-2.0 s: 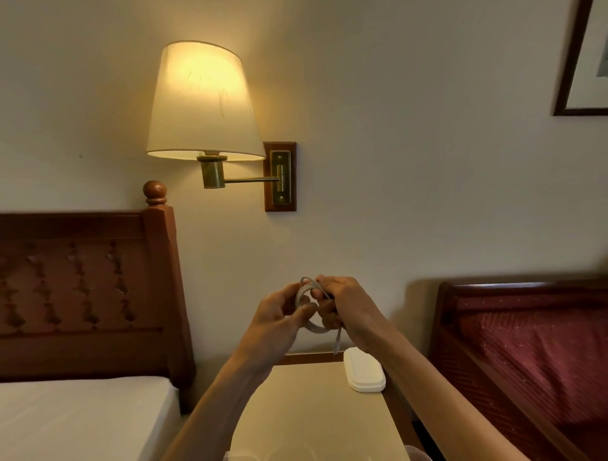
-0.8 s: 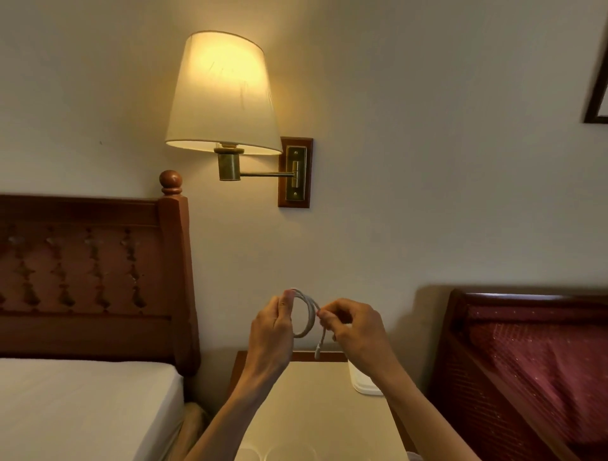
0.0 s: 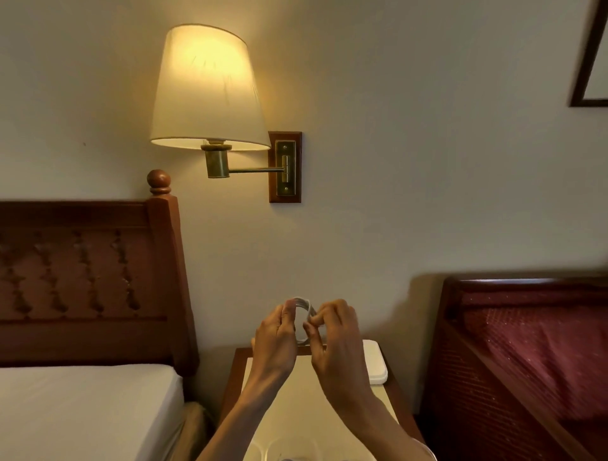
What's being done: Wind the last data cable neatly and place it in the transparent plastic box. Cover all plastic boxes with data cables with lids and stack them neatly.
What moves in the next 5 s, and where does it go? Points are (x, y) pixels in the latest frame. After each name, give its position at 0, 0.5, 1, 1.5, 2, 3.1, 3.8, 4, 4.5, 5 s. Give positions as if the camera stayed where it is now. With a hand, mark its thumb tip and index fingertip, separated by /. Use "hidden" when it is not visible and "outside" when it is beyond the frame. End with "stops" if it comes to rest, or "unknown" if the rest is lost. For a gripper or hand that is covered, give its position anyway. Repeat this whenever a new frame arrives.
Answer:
coiled white data cable: (302, 318) (302, 317) (287, 349) outside outside outside outside outside hidden hidden
clear plastic box: (253, 452) (253, 452) (253, 452) outside outside outside outside outside outside outside
white plastic lid: (374, 361) (374, 361) (374, 361) (374, 361) (374, 361) (358, 356) (299, 386) (264, 422) outside outside
left hand: (293, 298)/(311, 307) (283, 293)/(300, 312) (270, 329)/(295, 347) outside outside outside outside (198, 447)/(209, 434) (220, 451)/(220, 457) outside
right hand: (304, 324)/(310, 321) (312, 342)/(319, 308) (298, 351)/(283, 353) outside outside (349, 370)/(375, 357) (314, 387)/(308, 400) (297, 431)/(290, 456) outside outside

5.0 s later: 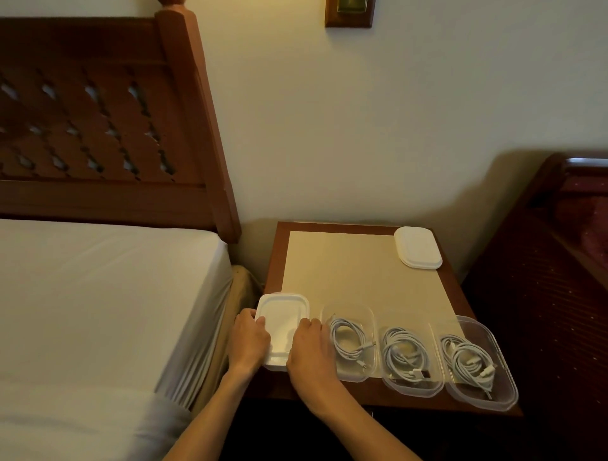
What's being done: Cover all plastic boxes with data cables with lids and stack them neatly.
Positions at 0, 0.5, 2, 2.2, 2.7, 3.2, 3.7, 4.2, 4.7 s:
clear plastic box: (280, 348) (276, 345) (297, 298) (303, 293) (295, 290) stops
clear plastic box: (350, 342) (350, 342) (350, 342) (350, 342) (350, 342) (350, 342) (350, 342) (347, 360) (324, 373)
white plastic lid: (281, 328) (278, 322) (299, 281) (302, 277) (297, 276) stops
white plastic lid: (418, 246) (418, 246) (418, 246) (414, 240) (410, 254) (410, 240) (371, 316) (347, 340) (323, 351)
left hand: (260, 315)/(259, 315) (258, 310)/(259, 309) (281, 266)/(282, 270) (297, 257)/(283, 247) (327, 274)/(316, 258) (324, 276)/(315, 258) (350, 294)/(349, 291) (323, 320)/(322, 320) (299, 329)/(303, 325)
right hand: (302, 339)/(304, 320) (285, 346)/(303, 299) (393, 254)/(399, 247) (393, 251)/(422, 243) (397, 265)/(427, 240) (389, 256)/(427, 226) (391, 316)/(382, 305) (377, 349)/(378, 325) (349, 346)/(348, 337)

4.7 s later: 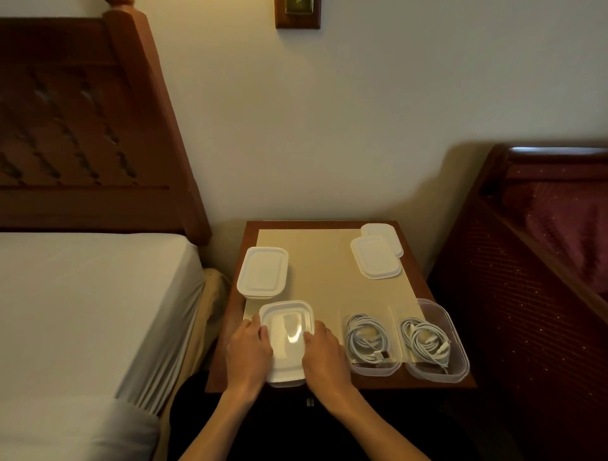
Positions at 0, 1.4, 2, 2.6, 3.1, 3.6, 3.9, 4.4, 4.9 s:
clear plastic box: (263, 286) (263, 286) (260, 294) (271, 307) (283, 291) stops
clear plastic box: (287, 361) (285, 356) (295, 309) (277, 289) (282, 277) stops
clear plastic box: (371, 340) (371, 340) (371, 340) (371, 340) (371, 340) (369, 338) (350, 334) (337, 344) (331, 344)
white plastic lid: (287, 340) (287, 340) (299, 292) (279, 271) (283, 256) stops
white plastic lid: (375, 257) (375, 257) (375, 257) (375, 257) (370, 249) (378, 235) (396, 263) (338, 323) (333, 323)
left hand: (263, 321)/(267, 317) (252, 288)/(247, 281) (248, 296)/(257, 300) (254, 301)/(268, 310) (262, 290)/(273, 288) (343, 320)/(339, 322) (325, 319)/(330, 328) (313, 318)/(312, 303) (307, 319)/(312, 317)
right hand: (311, 333)/(312, 325) (265, 388)/(283, 341) (291, 329)/(285, 293) (273, 303)/(264, 275) (356, 265)/(377, 250) (366, 251)/(388, 236) (418, 280)/(402, 280) (363, 330)/(362, 321) (356, 326)/(358, 287)

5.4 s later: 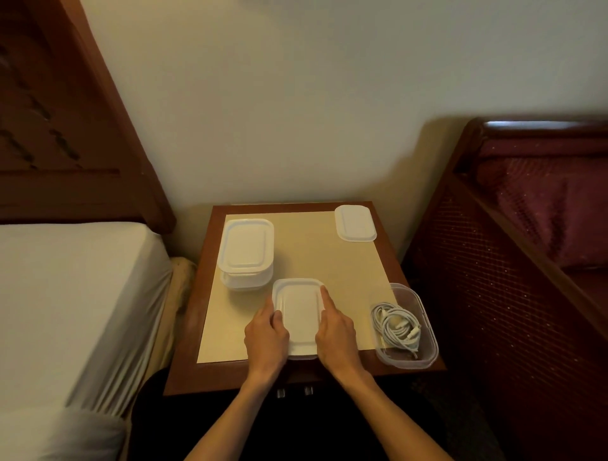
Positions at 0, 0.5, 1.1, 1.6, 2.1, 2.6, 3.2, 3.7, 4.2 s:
clear plastic box: (300, 336) (307, 321) (242, 248) (244, 253) stops
clear plastic box: (402, 326) (402, 326) (402, 326) (402, 326) (402, 326) (402, 326) (402, 326) (362, 347) (337, 339)
white plastic lid: (299, 315) (307, 304) (241, 225) (242, 230) stops
white plastic lid: (355, 222) (355, 222) (355, 222) (355, 222) (354, 222) (383, 216) (407, 312) (355, 324) (333, 319)
left hand: (275, 311)/(284, 308) (248, 317)/(248, 323) (242, 317)/(241, 295) (264, 335)/(266, 324) (300, 313)/(304, 290) (301, 314)/(305, 290) (346, 298)/(348, 302) (328, 308)/(333, 308) (307, 306)/(298, 279)
right hand: (326, 312)/(327, 281) (335, 299)/(330, 292) (265, 230)/(264, 224) (299, 220)/(303, 222) (337, 239)/(348, 226) (372, 225)/(389, 222) (434, 314)/(432, 298) (379, 315)/(385, 289) (355, 312)/(360, 282)

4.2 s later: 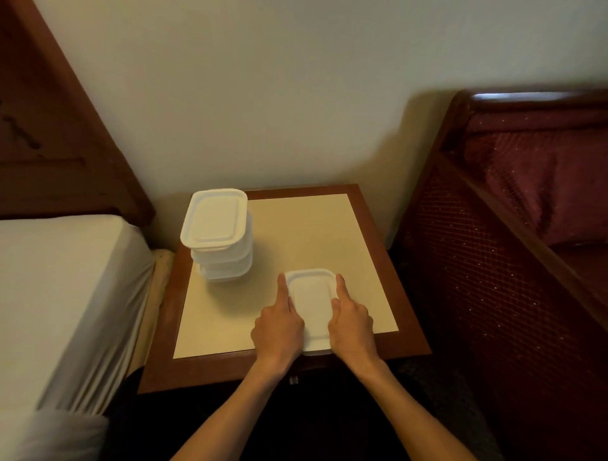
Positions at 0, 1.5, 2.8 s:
clear plastic box: (226, 271) (224, 270) (222, 204)
clear plastic box: (223, 259) (221, 256) (218, 188)
clear plastic box: (219, 242) (216, 237) (214, 172)
clear plastic box: (313, 329) (208, 216) (207, 156)
white plastic lid: (313, 308) (216, 201) (213, 152)
left hand: (287, 295)/(277, 267) (203, 232)/(211, 233) (206, 207)/(198, 209)
right hand: (338, 300)/(342, 268) (228, 283)/(233, 287) (255, 192)/(256, 197)

